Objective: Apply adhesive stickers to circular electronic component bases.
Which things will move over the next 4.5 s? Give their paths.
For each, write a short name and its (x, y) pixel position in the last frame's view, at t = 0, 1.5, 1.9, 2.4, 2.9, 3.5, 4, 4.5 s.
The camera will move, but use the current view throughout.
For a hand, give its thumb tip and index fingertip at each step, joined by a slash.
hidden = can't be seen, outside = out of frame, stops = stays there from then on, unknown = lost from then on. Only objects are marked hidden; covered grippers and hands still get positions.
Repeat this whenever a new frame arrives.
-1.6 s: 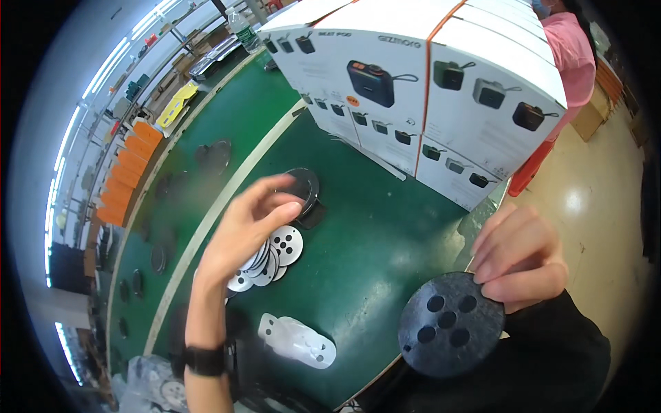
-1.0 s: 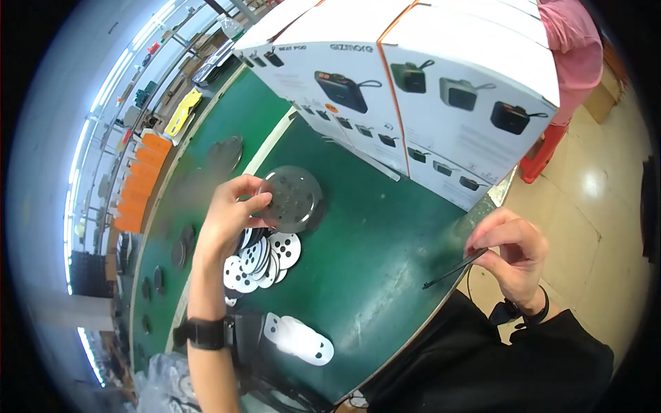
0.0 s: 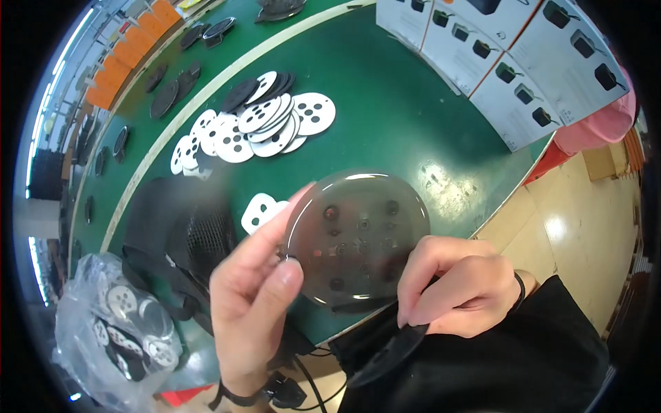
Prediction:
black round adhesive pad: (388, 356) hidden hidden hidden hidden (306, 295) (296, 291) (293, 283)
smoky translucent round base: (357, 240) (393, 314) (361, 322) (366, 334) (359, 313) (306, 263) (299, 267) (291, 266)
left hand: (302, 263)/(304, 196) (247, 337)/(287, 284) (231, 315)/(291, 286) (251, 342)/(303, 298) (233, 342)/(300, 278) (283, 317)/(248, 263) (291, 314)/(252, 271) (277, 320)/(231, 272)
right hand: (415, 333)/(416, 321) (414, 354)/(429, 342) (409, 293)/(425, 298) (389, 299)/(410, 303) (381, 354)/(411, 342) (352, 309)/(384, 298) (356, 297)/(381, 290) (330, 267)/(364, 271)

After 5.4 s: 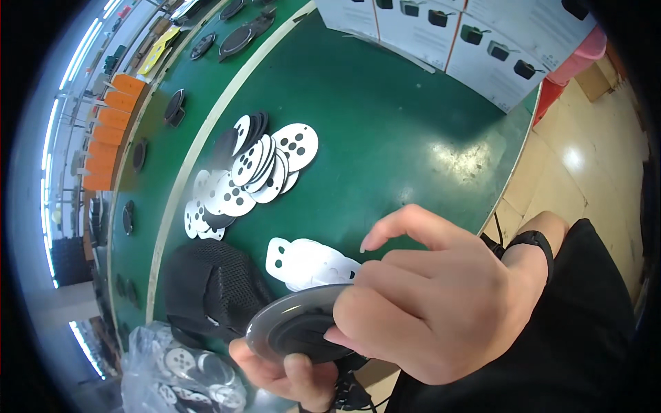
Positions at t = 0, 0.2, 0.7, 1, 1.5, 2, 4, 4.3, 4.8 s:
black round adhesive pad: (308, 337) (311, 327) (256, 176) (208, 87) (210, 67) stops
smoky translucent round base: (304, 323) (305, 314) (258, 179) (209, 88) (210, 68) stops
smoky translucent round base: (237, 40) (237, 40) (237, 40) (237, 40) (236, 20) (271, 61) (320, 76) stops
left hand: (297, 353)/(257, 318) (290, 347)/(243, 317) (329, 295)/(265, 255) (359, 292)/(322, 245) (375, 298)/(358, 255) (359, 285)/(364, 258) (245, 386)/(192, 346) (266, 377)/(231, 364) (250, 382)/(192, 349)
right hand: (343, 324)/(377, 312) (339, 306)/(386, 293) (252, 152)/(289, 163) (219, 71)/(226, 78) (265, 27)/(265, 11) (324, 74)/(323, 59) (240, 376)/(241, 362) (244, 373)/(246, 367) (251, 372)/(250, 367)

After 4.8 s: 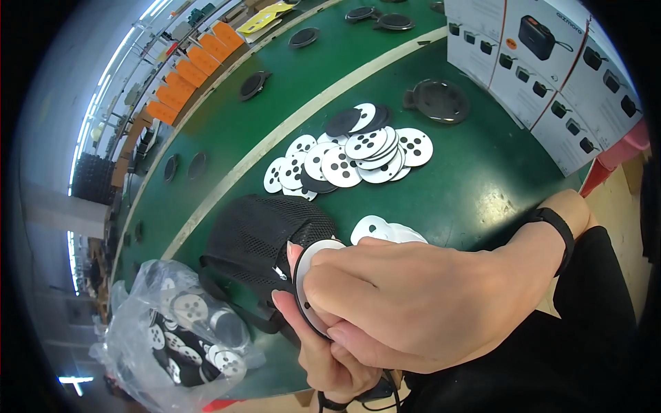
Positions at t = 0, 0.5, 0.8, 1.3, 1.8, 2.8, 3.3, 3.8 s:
smoky translucent round base: (441, 101) (441, 101) (441, 101) (441, 101) (441, 101) (467, 86) (515, 103) (498, 226)
black round adhesive pad: (311, 286) (312, 277) (318, 257) (377, 134) (369, 143) (552, 157) (545, 218) (504, 337)
white perforated backing paper: (316, 263) (317, 257) (322, 245) (377, 190) (423, 142) (439, 231) stops
left hand: (329, 340)/(264, 293) (371, 329)/(264, 285) (355, 302)/(275, 269) (370, 156)/(363, 133) (343, 147)/(355, 142) (453, 124)/(439, 67) (458, 174)/(466, 77) (495, 293)/(358, 139)
right hand: (347, 325)/(359, 316) (353, 322)/(364, 312) (349, 309)/(364, 306) (397, 159)/(417, 161) (474, 154)/(483, 154) (575, 167)/(583, 158) (561, 210)/(568, 196) (521, 306)/(519, 308)

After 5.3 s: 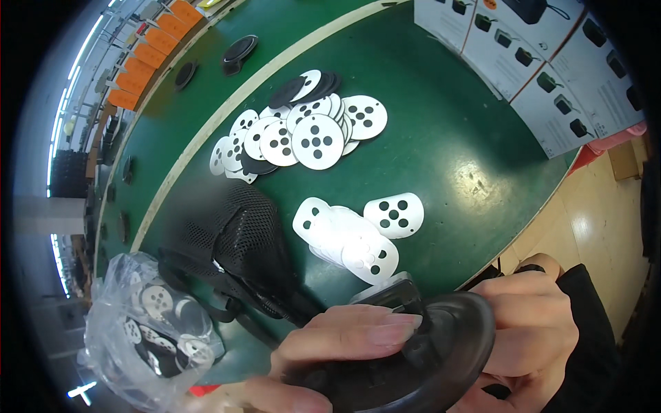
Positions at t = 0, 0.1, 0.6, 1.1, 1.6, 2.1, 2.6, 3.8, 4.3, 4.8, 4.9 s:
smoky translucent round base: (408, 356) (423, 357) (392, 340) (366, 287) (376, 353) (418, 364) (413, 348) (327, 291) (325, 281) (339, 257) (316, 180)
black round adhesive pad: hidden hidden hidden (367, 313) (366, 404) hidden hidden (329, 313) (331, 296) (336, 263) (317, 182)
left hand: outside/(300, 357) (268, 396)/(342, 330) (269, 384)/(301, 344) (324, 339)/(288, 288) (280, 378)/(287, 311) (244, 393)/(287, 362) (317, 398)/(319, 351) (307, 347)/(255, 297) (294, 331)/(248, 283) (373, 296)/(273, 232) (366, 285)/(259, 220)
right hand: (450, 366)/(463, 361) (460, 360)/(465, 353) (424, 338)/(456, 344) (419, 331)/(471, 319) (420, 363)/(440, 391) (456, 362)/(467, 384) (425, 363)/(448, 370) (385, 303)/(413, 297) (379, 279)/(427, 213) (374, 248)/(387, 244) (332, 156)/(349, 169)

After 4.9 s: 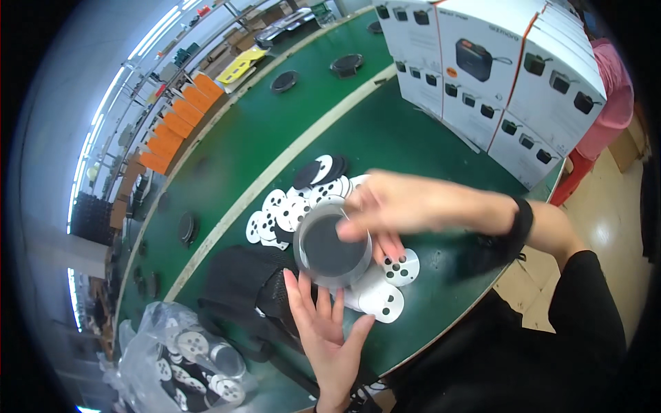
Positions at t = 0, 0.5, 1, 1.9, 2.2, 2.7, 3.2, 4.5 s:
smoky translucent round base: (333, 244) (340, 38) stops
black round adhesive pad: (334, 245) (340, 38) stops
black round adhesive pad: (306, 174) (306, 174) (298, 179) (249, 304) (256, 313) (261, 317) (264, 314) (305, 309)
white perforated backing paper: hidden hidden hidden (254, 284) (263, 284) (266, 293) (268, 296) (383, 299)
left hand: (375, 318)/(293, 274) (372, 321)/(322, 273) (399, 325)/(388, 277) (263, 346)/(228, 298) (270, 352)/(230, 315) (284, 353)/(238, 317) (299, 350)/(248, 313) (264, 309)/(272, 312)
right hand: (343, 226)/(357, 234) (324, 163)/(338, 146) (309, 176)/(308, 152) (257, 326)/(268, 318) (270, 335)/(282, 331) (275, 347)/(277, 345) (283, 346)/(282, 343) (437, 288)/(445, 288)

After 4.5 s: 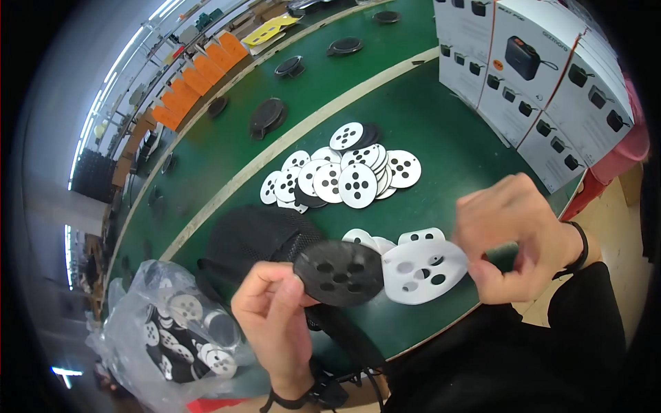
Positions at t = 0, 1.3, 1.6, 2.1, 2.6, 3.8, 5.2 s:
black round adhesive pad: (339, 274) (445, 155) (450, 117) (445, 131) (440, 124) (406, 314) hidden
white perforated backing paper: (424, 272) (420, 244) stops
smoky translucent round base: (268, 116) (268, 116) (268, 116) (316, 84) (289, 65) (384, 267) (425, 365)
left hand: (290, 270)/(297, 274) (451, 125)/(448, 145) (315, 98)/(293, 66) (330, 79)/(300, 80) (272, 63)/(273, 58) (354, 316)/(323, 248) (355, 329)/(377, 324)
right hand: (481, 265)/(490, 266) (477, 142)/(482, 133) (471, 119)/(471, 93) (469, 130)/(462, 110) (462, 134)/(461, 110) (436, 301)/(432, 287) (432, 341)/(454, 339)

